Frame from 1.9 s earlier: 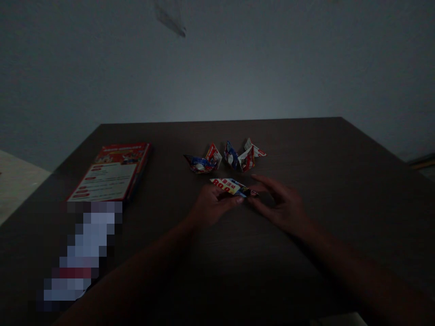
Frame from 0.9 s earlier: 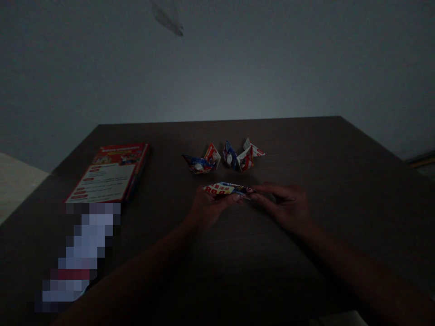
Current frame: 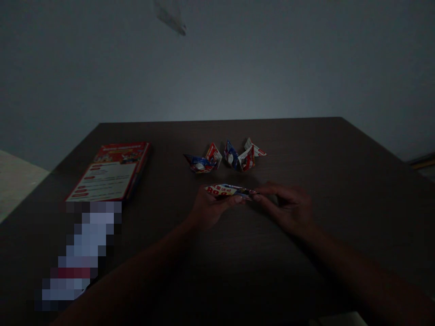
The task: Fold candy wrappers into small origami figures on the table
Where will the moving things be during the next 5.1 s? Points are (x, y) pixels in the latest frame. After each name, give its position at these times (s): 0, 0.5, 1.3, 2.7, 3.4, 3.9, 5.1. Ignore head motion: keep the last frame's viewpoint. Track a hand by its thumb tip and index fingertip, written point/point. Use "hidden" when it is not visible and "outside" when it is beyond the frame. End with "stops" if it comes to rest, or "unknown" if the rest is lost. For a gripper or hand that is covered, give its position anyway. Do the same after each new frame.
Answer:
left hand: (243, 198)/(243, 198) (243, 199)/(243, 197) (239, 197)/(229, 173) (243, 200)/(229, 172) (245, 201)/(232, 175) (246, 204)/(234, 178) (246, 206)/(235, 177)
right hand: (256, 199)/(252, 195) (254, 195)/(251, 193) (251, 200)/(246, 193) (250, 198)/(246, 196) (251, 204)/(245, 200) (252, 206)/(245, 203) (256, 199)/(250, 199)

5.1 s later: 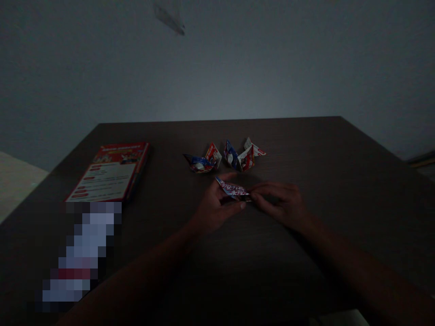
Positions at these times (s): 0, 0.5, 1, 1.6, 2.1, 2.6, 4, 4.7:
partly folded printed paper wrapper: (233, 190) (232, 189) (231, 188) (235, 193) (238, 197) (240, 200) (244, 207) (251, 219)
left hand: (246, 206)/(235, 177) (245, 202)/(235, 179) (244, 197)/(244, 198) (245, 199)/(245, 208) (248, 204)/(245, 214) (251, 208)/(249, 212) (252, 205)/(252, 216) (257, 220)/(259, 227)
right hand: (255, 198)/(250, 198) (254, 201)/(248, 198) (252, 201)/(247, 198) (252, 199)/(249, 198) (251, 198)/(249, 199) (250, 197)/(248, 200) (246, 193)/(243, 197) (245, 197)/(242, 197)

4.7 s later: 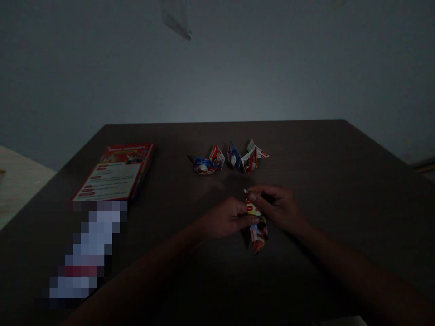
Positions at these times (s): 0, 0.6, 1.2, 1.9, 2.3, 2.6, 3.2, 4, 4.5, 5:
partly folded printed paper wrapper: (255, 221) (256, 222) (247, 201) (249, 194) (246, 192) (245, 194) (246, 194) (249, 194) (252, 188) (252, 189)
left hand: (262, 221)/(263, 229) (263, 225)/(265, 234) (252, 200)/(253, 207) (251, 200)/(258, 202) (249, 199)/(252, 197) (246, 194)/(248, 194) (247, 198)/(247, 194) (249, 196)/(247, 192) (246, 191)/(248, 199) (245, 191)/(249, 198)
right hand: (249, 198)/(246, 198) (249, 198)/(246, 201) (251, 194)/(246, 198) (253, 187)/(246, 193) (248, 203)/(238, 188) (252, 202)/(239, 186) (253, 192)/(246, 199) (250, 188)/(250, 202) (249, 190)/(243, 199) (258, 193)/(250, 185)

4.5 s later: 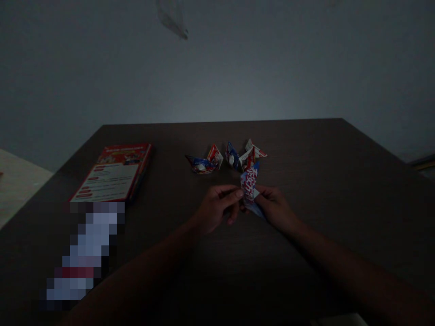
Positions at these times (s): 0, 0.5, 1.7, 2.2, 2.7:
partly folded printed paper wrapper: (249, 188) (250, 189) (251, 197) (248, 196) (236, 203)
left hand: (243, 191)/(245, 199) (242, 191)/(247, 198) (244, 193)/(246, 210) (240, 187)/(238, 194) (233, 185)/(240, 188)
right hand: (246, 190)/(241, 199) (256, 193)/(248, 185) (255, 199)/(245, 202) (252, 198)/(245, 202) (235, 213)/(229, 213)

